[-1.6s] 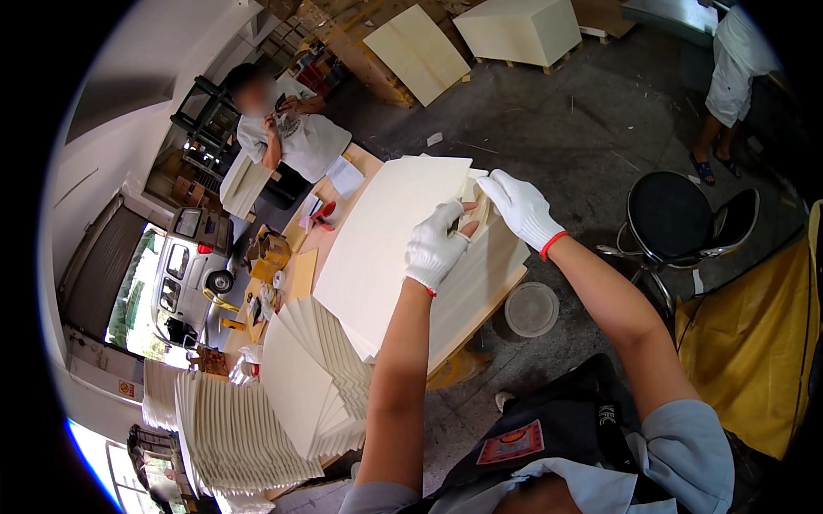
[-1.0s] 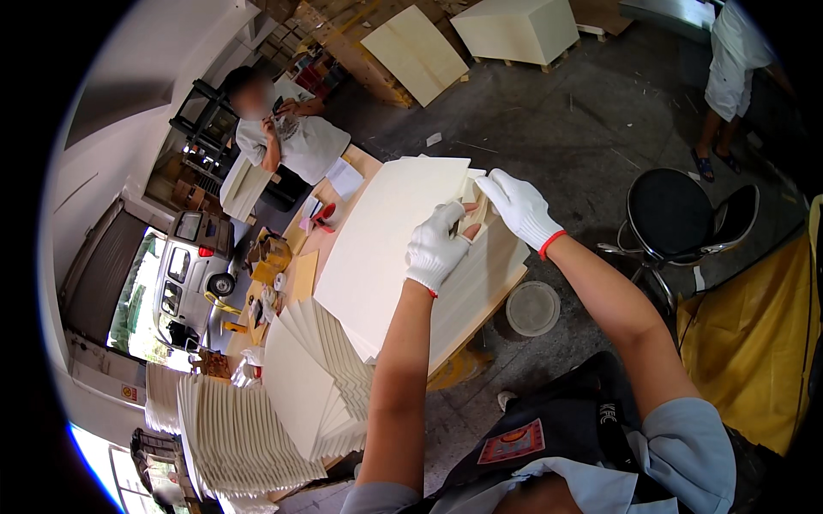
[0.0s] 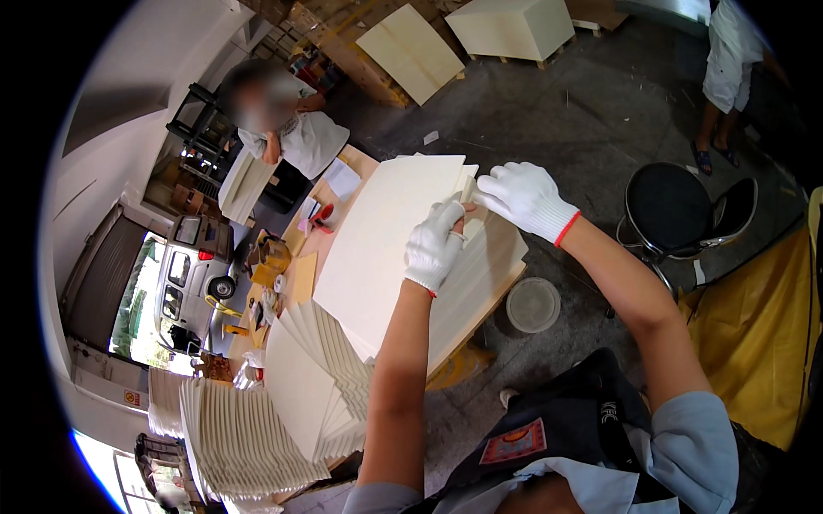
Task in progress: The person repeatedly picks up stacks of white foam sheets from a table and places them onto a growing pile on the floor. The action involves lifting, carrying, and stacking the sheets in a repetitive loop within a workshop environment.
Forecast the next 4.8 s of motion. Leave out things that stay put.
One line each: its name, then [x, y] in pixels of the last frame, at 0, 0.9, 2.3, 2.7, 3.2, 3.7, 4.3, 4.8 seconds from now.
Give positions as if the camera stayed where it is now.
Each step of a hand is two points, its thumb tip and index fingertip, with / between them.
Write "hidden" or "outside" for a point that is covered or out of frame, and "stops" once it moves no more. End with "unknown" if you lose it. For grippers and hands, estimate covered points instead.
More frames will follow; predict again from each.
fanned bunch of white sheets: [387, 243] [386, 245] [386, 240] [385, 240] [385, 240] [385, 240] [394, 254] [435, 301]
left hand: [461, 222]/[471, 207] [466, 224]/[469, 203] [470, 226]/[467, 206] [460, 220]/[462, 201] [459, 219]/[465, 201] [468, 226]/[472, 202] [442, 335]/[442, 323] [402, 365]/[422, 348]
right hand: [482, 196]/[489, 188] [490, 202]/[508, 200] [478, 179]/[484, 188] [477, 180]/[485, 191] [476, 181]/[487, 192] [478, 180]/[492, 188] [422, 240]/[421, 232] [511, 254]/[504, 254]

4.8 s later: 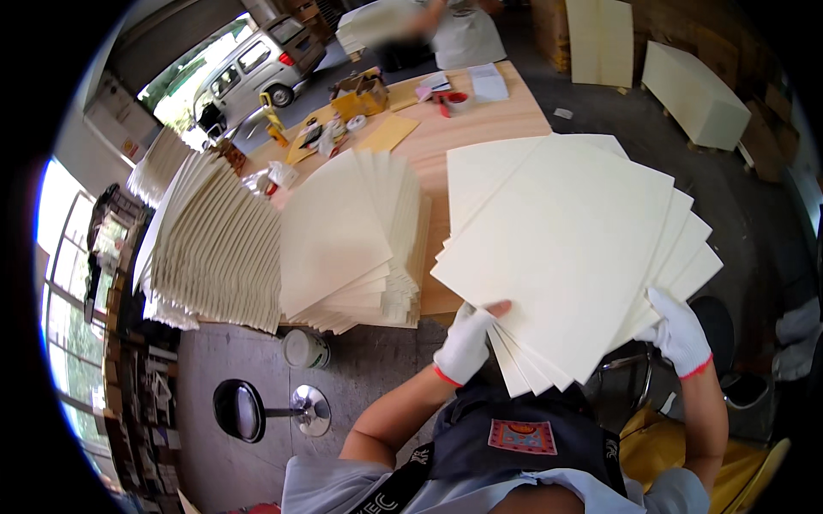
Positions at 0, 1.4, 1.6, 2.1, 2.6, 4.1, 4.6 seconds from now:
fanned bunch of white sheets: [563, 263] [342, 229] stops
left hand: [492, 296]/[507, 290] [339, 341]/[353, 325] [485, 358]/[491, 339] [611, 218]/[618, 210] [621, 229]/[626, 211] [624, 224]/[631, 214] [623, 222]/[634, 209]
right hand: [652, 285]/[636, 275] [450, 312]/[436, 309] [576, 287]/[563, 289] [645, 227]/[663, 233] [662, 205]/[648, 222] stops

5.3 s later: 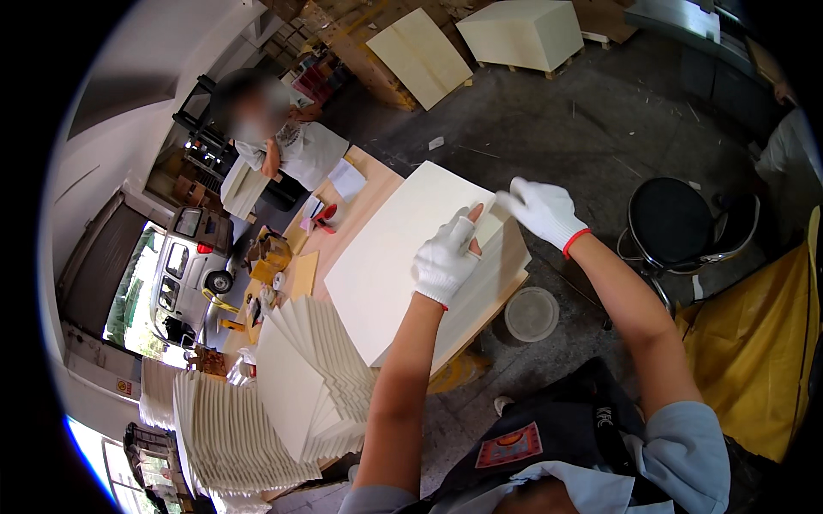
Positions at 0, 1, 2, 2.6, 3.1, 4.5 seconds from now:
right hand: [498, 198]/[518, 200] [487, 190]/[495, 204] [487, 192]/[498, 198] [487, 192]/[497, 204] [495, 210]/[513, 208] [489, 194]/[495, 201]

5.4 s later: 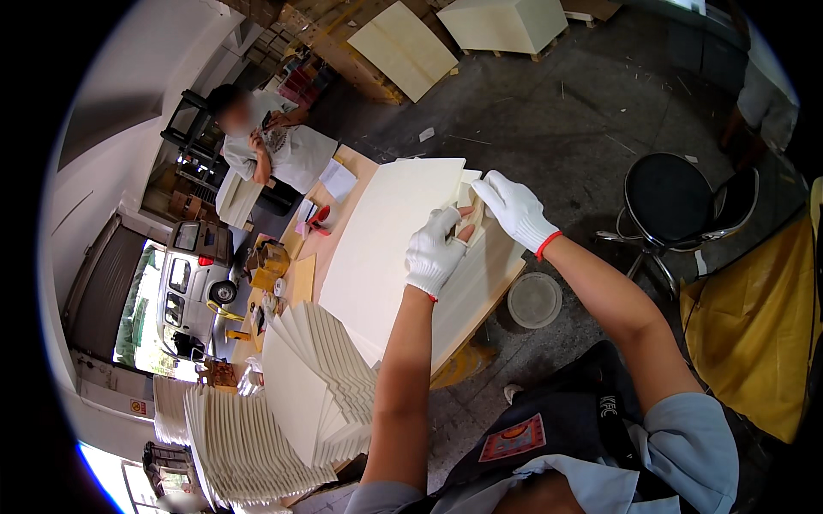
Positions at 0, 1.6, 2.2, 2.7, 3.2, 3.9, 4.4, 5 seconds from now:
fanned bunch of white sheets: [391, 249] [391, 245] [392, 244] [392, 243] [393, 243] [393, 244] [388, 251] [414, 272]
left hand: [469, 230]/[469, 211] [469, 230]/[465, 210] [467, 228]/[459, 200] [470, 231]/[467, 215] [467, 226]/[469, 209] [473, 232]/[469, 211] [466, 229]/[464, 200] [397, 366]/[423, 339]
right hand: [477, 184]/[486, 193] [480, 187]/[486, 196] [478, 188]/[488, 196] [480, 190]/[485, 193] [480, 190]/[489, 195] [481, 190]/[491, 198] [478, 189]/[474, 187] [470, 253]/[465, 250]

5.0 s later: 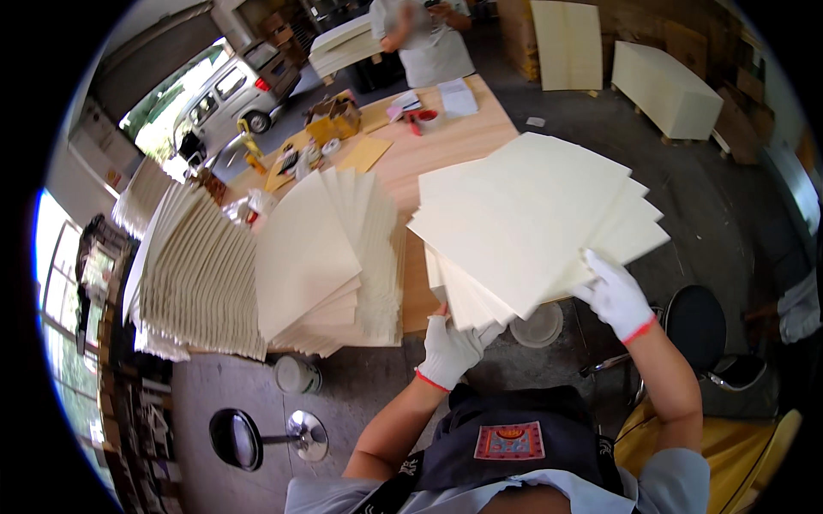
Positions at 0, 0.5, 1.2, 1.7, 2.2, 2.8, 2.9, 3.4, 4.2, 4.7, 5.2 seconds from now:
fanned bunch of white sheets: [530, 229] [439, 235] [291, 251] [321, 260] stops
thin bunch of white sheets: hidden hidden hidden [512, 226] [512, 226] [512, 226] [512, 226] [512, 226] [512, 226] [512, 226] [527, 199]
left hand: [446, 299]/[482, 290] [389, 327]/[378, 307] [290, 308]/[289, 301] [319, 373]/[335, 360] [455, 364]/[460, 364] [391, 381]/[398, 378] [387, 386]/[395, 382] [431, 382]/[440, 379] [501, 331]/[511, 324] [558, 224]/[561, 213] [583, 215]/[566, 205]
right hand: [591, 253]/[579, 246] [537, 250]/[522, 236] [330, 255]/[346, 268] [491, 354]/[481, 352] [562, 475]/[565, 473] [510, 475]/[521, 474] [518, 462]/[532, 464] [550, 413]/[558, 416] [632, 258]/[618, 244] [625, 243]/[606, 232] [619, 223]/[631, 232]

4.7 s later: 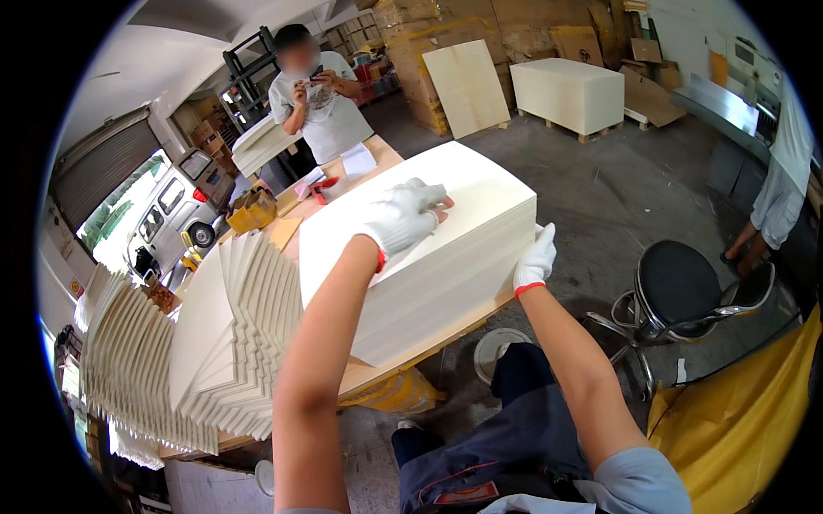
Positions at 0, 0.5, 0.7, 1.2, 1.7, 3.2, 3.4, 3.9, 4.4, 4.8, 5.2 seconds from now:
left hand: [438, 216]/[441, 206] [469, 199]/[449, 198] [465, 199]/[469, 189] [479, 205]/[477, 182] [476, 198]/[477, 171] [478, 201]/[485, 181] [488, 211]/[486, 187] [477, 199]/[486, 161] [484, 194]/[482, 168] [489, 215]/[486, 183] [488, 213]/[487, 181]
right hand: [548, 222]/[524, 223] [510, 185]/[536, 195] [490, 164]/[515, 168] [512, 145]/[511, 169] [511, 149]/[515, 176] [510, 152]/[516, 174] stops

